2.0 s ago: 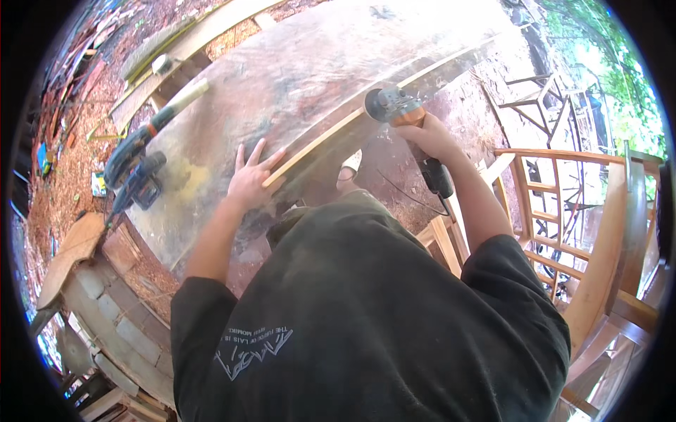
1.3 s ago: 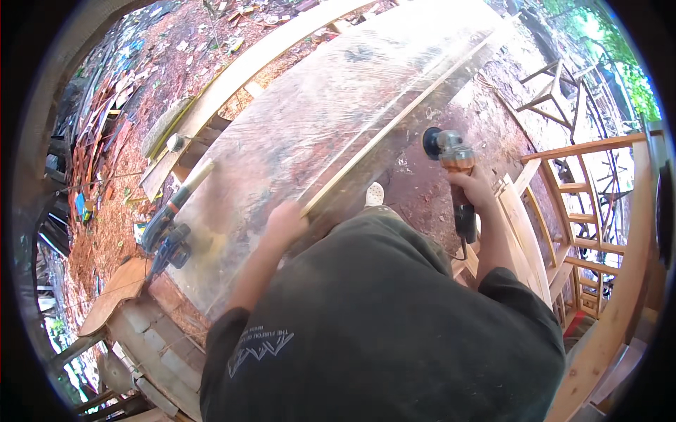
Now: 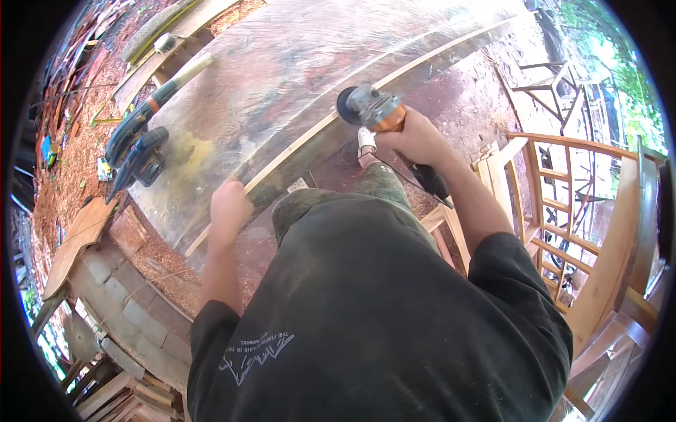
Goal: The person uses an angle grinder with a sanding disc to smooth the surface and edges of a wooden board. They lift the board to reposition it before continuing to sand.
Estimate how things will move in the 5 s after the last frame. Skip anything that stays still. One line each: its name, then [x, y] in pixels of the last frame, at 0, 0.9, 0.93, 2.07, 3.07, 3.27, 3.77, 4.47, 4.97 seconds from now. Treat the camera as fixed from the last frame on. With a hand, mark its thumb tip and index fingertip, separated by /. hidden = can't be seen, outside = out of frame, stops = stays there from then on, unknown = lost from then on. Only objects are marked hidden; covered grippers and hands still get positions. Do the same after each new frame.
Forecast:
orange and black angle grinder: [389, 118] [478, 59] [480, 58] [520, 65] [340, 106] [216, 188] [217, 183] [450, 36] [516, 27]
long light wooden board: [336, 116] [393, 78] [394, 77] [397, 81] [310, 111] [319, 105] [337, 98] [354, 80] [359, 102]
left hand: [243, 198]/[241, 198] [227, 209]/[225, 210] [227, 208]/[224, 210] [222, 217]/[219, 216] [189, 235]/[186, 222] [196, 234]/[193, 216] [198, 235]/[194, 218] [160, 301]/[159, 299] [165, 390]/[165, 382]
right hand: [380, 140]/[385, 122] [471, 68]/[472, 69] [474, 66]/[475, 68] [521, 56]/[519, 55] [336, 126]/[335, 114] [223, 208]/[215, 191] [227, 203]/[228, 185] [449, 51]/[450, 56] [506, 15]/[505, 18]

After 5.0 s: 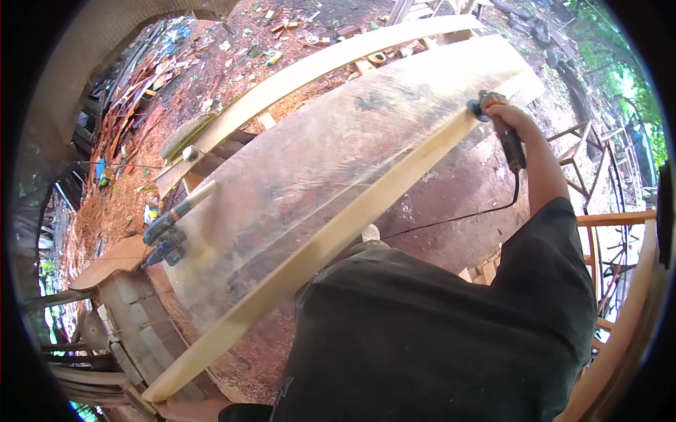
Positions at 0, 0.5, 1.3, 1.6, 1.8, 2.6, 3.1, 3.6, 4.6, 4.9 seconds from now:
orange and black angle grinder: [501, 120] [501, 159] [293, 273] [260, 286] [255, 289] [276, 278] [322, 254] [293, 268] [397, 196] [435, 165]
long light wooden board: [364, 208] [378, 201] [333, 207] [317, 219] [313, 221] [322, 215] [344, 201] [334, 207] [360, 194] [372, 188]
left hand: [149, 390]/[152, 386] [199, 332]/[201, 332] [245, 268]/[247, 271] [249, 266]/[253, 267] [251, 267]/[254, 268] [248, 267]/[256, 266] [245, 269]/[253, 269] [233, 279]/[234, 281] [226, 283]/[229, 282] [217, 293]/[218, 292]
right hand: [487, 109]/[488, 112] [501, 153]/[495, 154] [288, 291]/[295, 267] [258, 304]/[267, 280] [252, 305]/[263, 283] [273, 297]/[279, 275] [314, 271]/[322, 254] [288, 285]/[300, 269] [387, 212]/[395, 207] [427, 178]/[432, 175]

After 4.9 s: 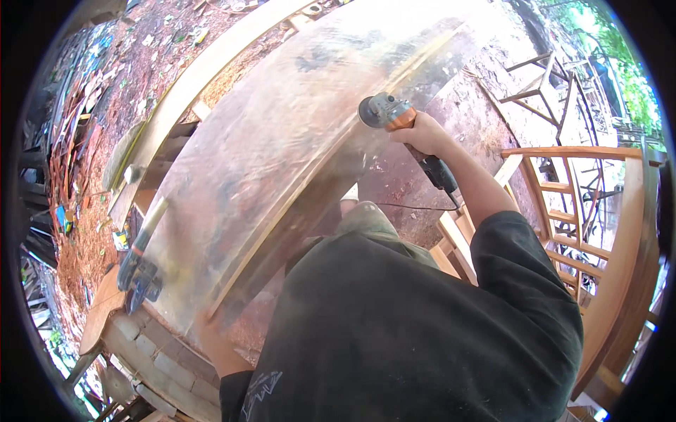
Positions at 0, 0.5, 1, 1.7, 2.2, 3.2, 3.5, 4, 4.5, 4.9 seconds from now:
orange and black angle grinder: [401, 120] [445, 75] [485, 55] [467, 113] [281, 287] [350, 217] [407, 150] [487, 69] [509, 121] [517, 195]
long light wooden board: [333, 150] [361, 125] [383, 116] [363, 137] [316, 177] [333, 161] [360, 132] [382, 136] [405, 101] [426, 69]
left hand: [208, 307]/[208, 305] [199, 310]/[201, 313] [202, 309]/[207, 314] [212, 306]/[212, 310] [213, 284]/[224, 284] [211, 284]/[218, 281] [201, 300]/[209, 298] [201, 316]/[206, 315] [275, 172]/[265, 169] [419, 90]/[407, 84]
right hand: [395, 137]/[400, 131] [438, 87]/[441, 87] [475, 52]/[473, 52] [461, 120]/[459, 112] [292, 304]/[288, 277] [349, 238]/[351, 211] [402, 164]/[406, 148] [480, 68]/[480, 71] [507, 116]/[506, 116] [509, 194]/[512, 192]

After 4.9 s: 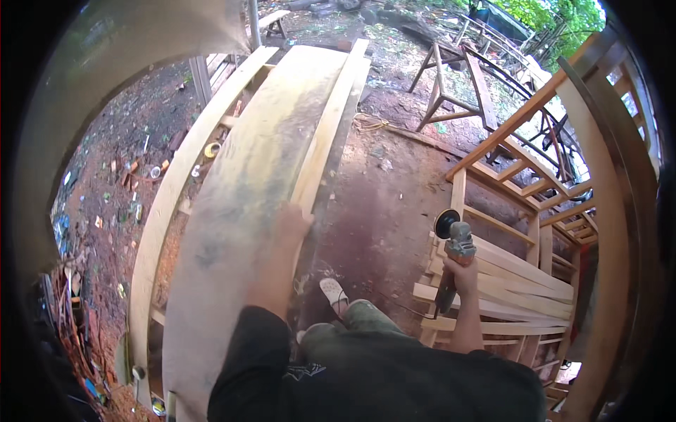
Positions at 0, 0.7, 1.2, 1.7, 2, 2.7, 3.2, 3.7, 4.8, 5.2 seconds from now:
orange and black angle grinder: [457, 254] [356, 317] [267, 378] [299, 277] [314, 223] [344, 134] [361, 101] [383, 189] [320, 280] [346, 191]
long light wooden board: [309, 185] [263, 335] [261, 342] [270, 324] [274, 313] [284, 284] [285, 279] [274, 328] [275, 326] [289, 299]
left hand: [311, 215]/[299, 214] [248, 416]/[247, 415] [252, 395]/[250, 393] [253, 399]/[250, 397] [250, 405]/[249, 402] [253, 394]/[251, 393] [253, 392]/[251, 391] [256, 397]/[244, 387] [261, 399]/[244, 388] [259, 409]/[243, 396]
right hand: [448, 260]/[452, 254] [352, 331]/[351, 316] [276, 391]/[277, 368] [300, 298]/[306, 283] [317, 243]/[323, 231] [343, 145]/[347, 141] [355, 107]/[357, 106] [377, 191]/[377, 193] [323, 298]/[323, 280] [345, 208]/[349, 200]

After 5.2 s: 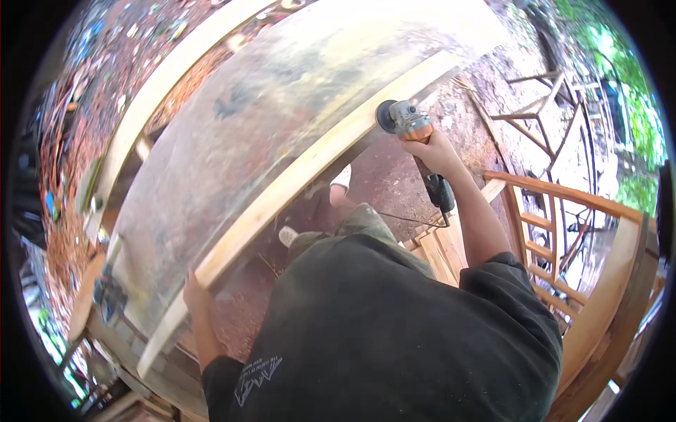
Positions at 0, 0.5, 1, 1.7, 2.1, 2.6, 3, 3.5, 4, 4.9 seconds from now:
orange and black angle grinder: [416, 131] [480, 85] [470, 151] [288, 249] [253, 252] [338, 169] [402, 113] [455, 67] [486, 52] [333, 180]
long light wooden board: [283, 188] [303, 182] [284, 193] [235, 232] [236, 233] [247, 219] [277, 189] [296, 176] [303, 173] [282, 179]
left hand: [198, 288]/[189, 268] [205, 293]/[186, 277] [213, 288]/[199, 274] [215, 265]/[209, 262] [217, 268]/[211, 267] [216, 270]/[208, 268] [210, 278]/[207, 274] [205, 284]/[202, 283] [205, 284]/[202, 283] [266, 205]/[260, 204]
right hand: [406, 146]/[412, 140] [472, 81]/[471, 83] [470, 144]/[467, 146] [287, 269]/[293, 247] [257, 269]/[264, 245] [331, 192]/[341, 178] [394, 130]/[401, 126] [448, 78]/[449, 78] [476, 49]/[473, 47] [332, 200]/[340, 180]

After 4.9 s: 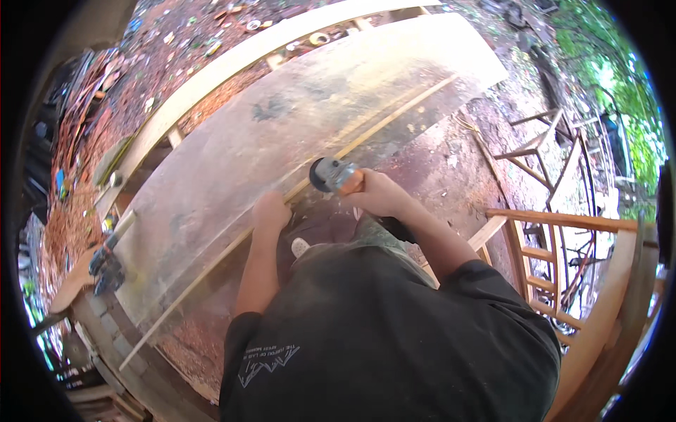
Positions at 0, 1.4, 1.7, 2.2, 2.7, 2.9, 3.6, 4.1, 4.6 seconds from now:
orange and black angle grinder: [351, 181] [472, 111] [413, 160] [257, 237] [366, 152] [401, 125] [468, 78] [469, 137] [394, 164]
long light wooden board: [301, 186] [322, 176] [258, 218] [248, 219] [269, 203] [291, 189] [320, 180] [329, 158] [286, 171]
left hand: [284, 207]/[277, 207] [275, 219]/[266, 219] [226, 261]/[213, 259] [221, 262]/[209, 253] [219, 262]/[206, 256] [216, 264]/[202, 261] [204, 278]/[191, 274] [251, 229]/[237, 224] [364, 214]/[354, 213]
right hand: [348, 197]/[356, 184] [471, 111]/[466, 110] [406, 172]/[403, 165] [263, 251]/[269, 226] [361, 167]/[366, 160] [395, 135]/[399, 133] [463, 74]/[464, 79] [472, 125]/[465, 127] [402, 150]/[389, 156]

